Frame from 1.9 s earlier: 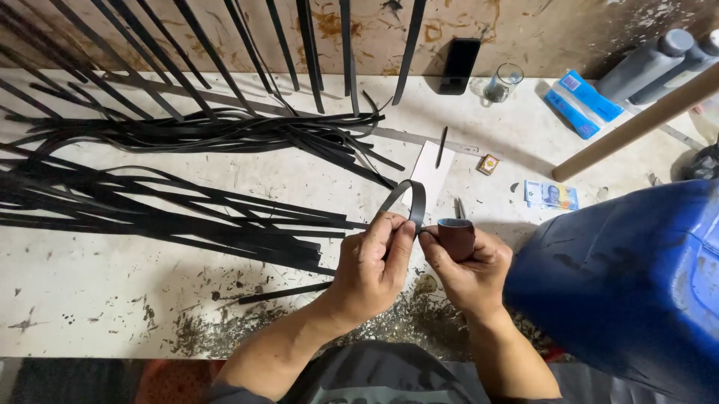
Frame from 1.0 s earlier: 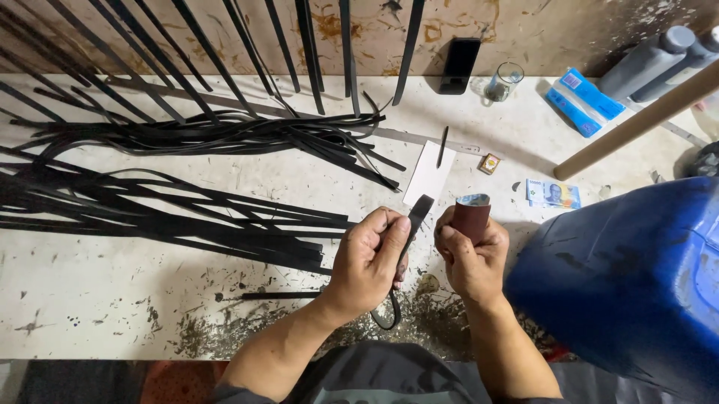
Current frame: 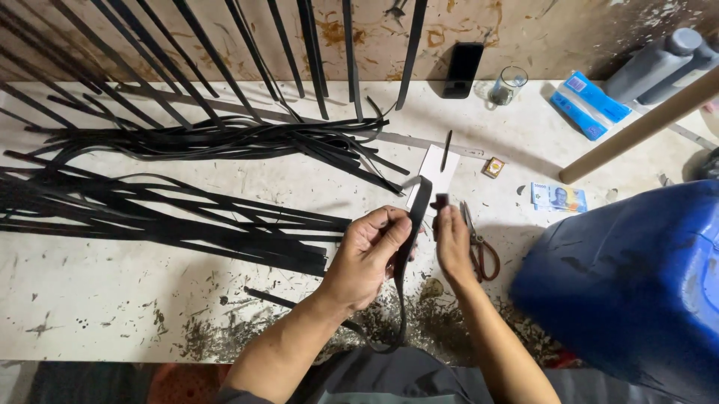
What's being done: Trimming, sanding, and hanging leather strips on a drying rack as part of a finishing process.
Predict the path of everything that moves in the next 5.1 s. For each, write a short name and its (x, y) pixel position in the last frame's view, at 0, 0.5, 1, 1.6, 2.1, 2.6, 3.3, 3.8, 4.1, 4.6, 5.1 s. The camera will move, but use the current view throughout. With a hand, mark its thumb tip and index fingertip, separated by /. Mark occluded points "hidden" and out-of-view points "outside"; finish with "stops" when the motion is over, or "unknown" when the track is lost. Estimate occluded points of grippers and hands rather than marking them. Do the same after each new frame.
black leather strip: (411, 228) (420, 223) (407, 223) (401, 226) (400, 227) (396, 227) (393, 229) (392, 229) (401, 230) (400, 222) (432, 239)
rolled reddish-brown sandpaper: (442, 205) (421, 239) stops
scissors with red-brown handles: (476, 242) (472, 238) (478, 227) (463, 284) (463, 283) (460, 280) (461, 285) (461, 286) (469, 237) (463, 237) hidden
left hand: (407, 219)/(418, 228) (417, 229)/(419, 220) (411, 236)/(412, 230) (406, 253)/(408, 242) (407, 250)/(405, 242) (403, 248)/(399, 239) (398, 253)/(394, 238) (399, 255)/(396, 246) (396, 234)/(400, 225) (420, 233)/(418, 224) (417, 254)/(437, 213)
right hand: (449, 208)/(431, 215) (469, 262)/(486, 252) (467, 265)/(485, 232) (451, 298)/(463, 261) (452, 303)/(464, 264) (444, 296)/(460, 263) (460, 295)/(464, 264) (452, 305)/(465, 267) (457, 256)/(471, 233) (459, 253)/(471, 240) (433, 248)/(435, 216)

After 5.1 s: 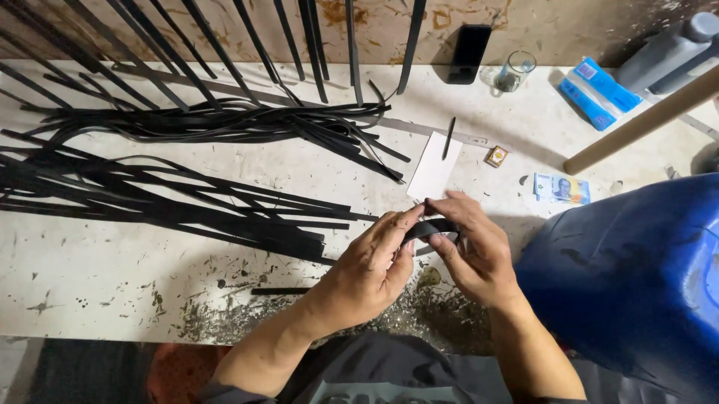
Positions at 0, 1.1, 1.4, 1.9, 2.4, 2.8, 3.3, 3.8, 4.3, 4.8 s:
black leather strip: (427, 228) (410, 242) (414, 246) (412, 234) (402, 240) (400, 230) (386, 222) (387, 208) (400, 216) (385, 227)
rolled reddish-brown sandpaper: (412, 227) (412, 227) (412, 227) (412, 227) (412, 227) (412, 223) (413, 220) (421, 213) (441, 194) (399, 224)
left hand: (411, 243)/(432, 201) (377, 260)/(386, 242) (396, 260)/(404, 247) (379, 251)/(387, 242) (386, 249)/(393, 245) (400, 225)/(400, 237) (387, 211)/(403, 210) (380, 200)/(398, 193) (390, 210)/(409, 199) (383, 215)/(401, 202)
right hand: (428, 236)/(431, 204) (467, 234)/(457, 226) (436, 246)/(431, 241) (457, 229)/(455, 231) (414, 237)/(409, 236) (413, 226)/(401, 225) (404, 241)/(409, 223) (422, 238)/(420, 225) (444, 213)/(450, 181) (405, 246)/(396, 220)

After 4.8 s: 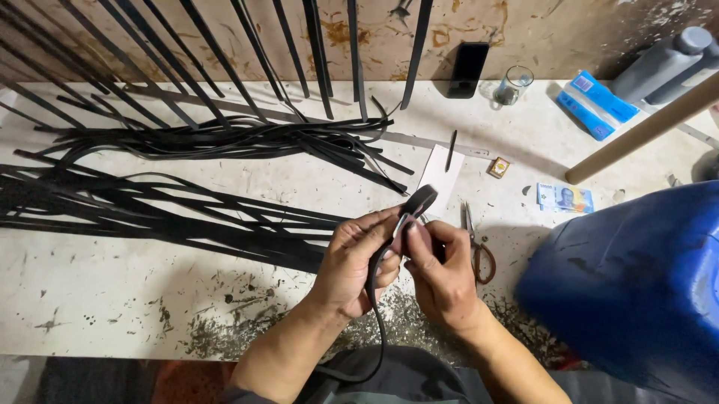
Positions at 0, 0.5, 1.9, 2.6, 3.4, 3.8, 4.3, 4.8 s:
black leather strip: (394, 236) (392, 237) (411, 235) (405, 245) (413, 226) (418, 225) (415, 223) (408, 232)
rolled reddish-brown sandpaper: (409, 232) (412, 232) (475, 198) (422, 223) (447, 195) (456, 209) (492, 188) (430, 211)
left hand: (393, 224)/(409, 211) (395, 222)/(412, 213) (400, 233)/(420, 225) (405, 225)/(419, 229) (403, 220)/(421, 213) (407, 218)/(425, 216) (397, 227)/(412, 230) (403, 228)/(418, 227)
right hand: (414, 255)/(405, 228) (421, 250)/(407, 231) (456, 204)/(455, 171) (432, 246)/(429, 204) (456, 203)/(443, 169) (412, 233)/(434, 179) (453, 185)/(460, 168) (444, 214)/(434, 170)

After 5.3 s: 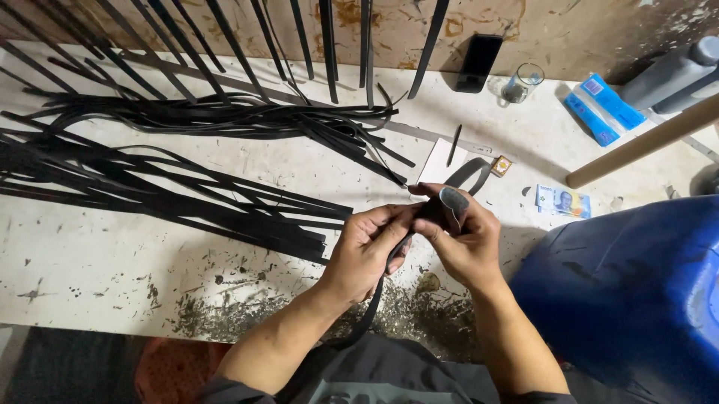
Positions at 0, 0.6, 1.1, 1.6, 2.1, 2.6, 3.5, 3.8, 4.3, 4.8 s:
black leather strip: (410, 232) (408, 228) (426, 224) (417, 230) (418, 241) (401, 263) (414, 239) (414, 239) (412, 243) (419, 243)
rolled reddish-brown sandpaper: (452, 210) (455, 216) (525, 194) (482, 206) (448, 217) (411, 236) (441, 212) (436, 216) (428, 221) (458, 222)
left hand: (409, 218)/(424, 216) (400, 248)/(408, 228) (393, 260)/(405, 235) (402, 236)/(419, 227) (416, 232)/(427, 230) (415, 224)/(424, 227) (419, 220)/(424, 229) (420, 219)/(426, 231) (421, 217)/(424, 225) (422, 214)/(428, 223)
right hand: (413, 222)/(427, 181) (399, 227)/(416, 195) (476, 192)/(484, 174) (442, 212)/(444, 195) (460, 226)/(448, 198) (429, 254)/(421, 223) (448, 219)/(445, 199) (443, 227)/(435, 211) (439, 228)/(426, 217) (419, 238)/(437, 229)

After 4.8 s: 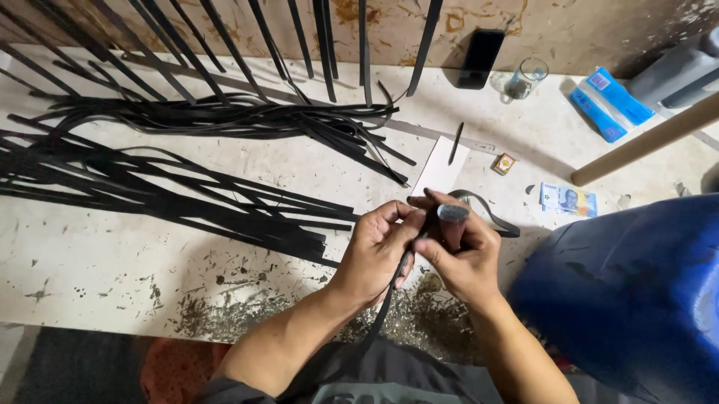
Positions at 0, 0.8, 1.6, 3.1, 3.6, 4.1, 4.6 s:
black leather strip: (412, 245) (416, 224) (412, 232) (395, 249) (417, 225) stops
rolled reddish-brown sandpaper: (452, 223) (466, 211) (471, 213) (416, 225) (474, 204) (442, 213) (444, 212)
left hand: (416, 215)/(422, 225) (408, 243)/(415, 241) (401, 253)/(405, 250) (411, 222)/(410, 233) (407, 218)/(408, 232) (408, 221)/(410, 234) (410, 222)/(412, 238)
right hand: (412, 239)/(431, 230) (424, 213)/(433, 194) (430, 215)/(438, 192) (422, 226)/(422, 219) (453, 215)/(466, 201) (415, 235)/(436, 223) (425, 225)/(438, 223)

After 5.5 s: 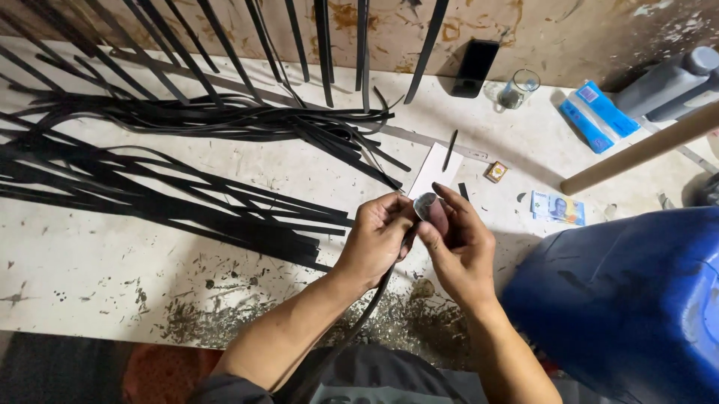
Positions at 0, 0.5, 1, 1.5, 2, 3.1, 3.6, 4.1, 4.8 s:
black leather strip: (403, 241) (418, 218) (415, 234) (412, 241) (410, 249) (427, 229) (441, 213) (443, 223) (423, 229)
rolled reddish-brown sandpaper: (431, 213) (458, 188) (484, 179) (462, 201) (456, 211) (492, 190) (407, 238) (407, 245) (456, 201)
left hand: (415, 211)/(421, 217) (411, 244)/(410, 240) (385, 282)/(399, 248) (386, 275)/(406, 239) (388, 277)/(419, 248) (420, 224)/(442, 228) (421, 230)/(431, 239) (423, 225)/(427, 245) (411, 222)/(428, 230)
right hand: (420, 224)/(438, 186) (432, 193)/(452, 184) (459, 183)/(479, 191) (425, 208)/(449, 218) (416, 220)/(439, 201) (455, 187)/(464, 184) (419, 246)/(419, 205) (419, 259)/(428, 228) (457, 212)/(461, 184)

